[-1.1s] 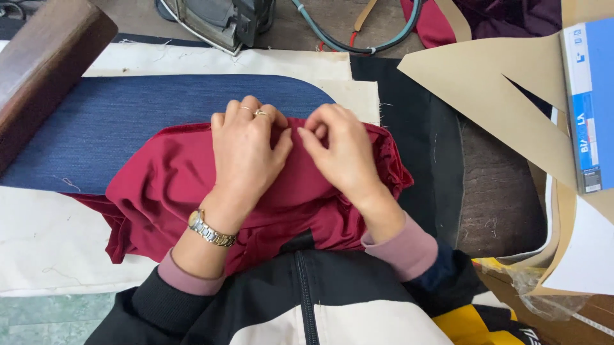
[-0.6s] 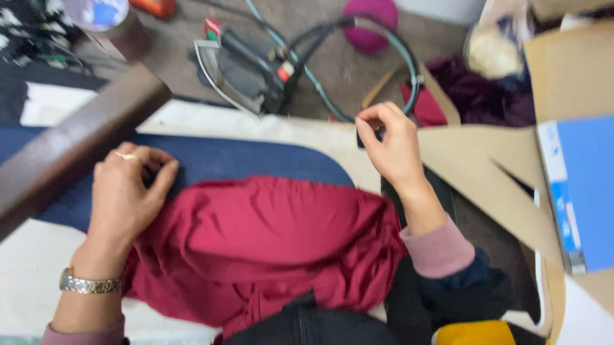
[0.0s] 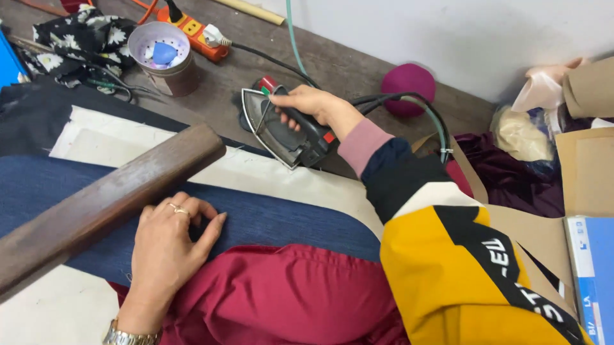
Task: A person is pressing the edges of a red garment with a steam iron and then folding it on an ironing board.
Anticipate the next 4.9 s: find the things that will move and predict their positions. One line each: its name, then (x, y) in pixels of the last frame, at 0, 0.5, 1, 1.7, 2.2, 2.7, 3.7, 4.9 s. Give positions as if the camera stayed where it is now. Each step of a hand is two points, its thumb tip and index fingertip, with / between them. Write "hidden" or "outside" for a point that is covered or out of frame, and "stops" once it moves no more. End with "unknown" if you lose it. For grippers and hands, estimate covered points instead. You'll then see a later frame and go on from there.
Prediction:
steam iron: (286, 126) (379, 172) (380, 291) (447, 281) (433, 297) (359, 299) (295, 127) (291, 134)
wooden tailor's clapper block: (104, 208) (104, 208) (104, 208) (104, 208) (104, 208) (104, 208) (104, 208) (229, 207)
left hand: (222, 216)/(211, 223) (236, 229)/(219, 230) (251, 252)/(230, 248) (248, 251)/(229, 247) (248, 251)/(228, 246) (252, 249)/(228, 250) (249, 247)/(225, 248) (214, 237)/(218, 185)
right hand: (268, 98)/(278, 112) (373, 124)/(392, 153) (374, 289)/(413, 291) (448, 268)/(490, 286) (449, 293)/(470, 293) (352, 299)/(370, 262) (282, 97)/(311, 112) (466, 274)/(453, 266)

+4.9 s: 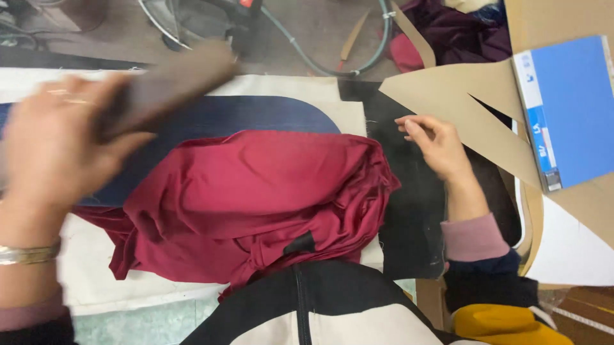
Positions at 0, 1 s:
wooden tailor's clapper block: (144, 98) outside
left hand: (148, 138)/(128, 82) outside
right hand: (406, 124)/(397, 122) (385, 192)/(380, 172)

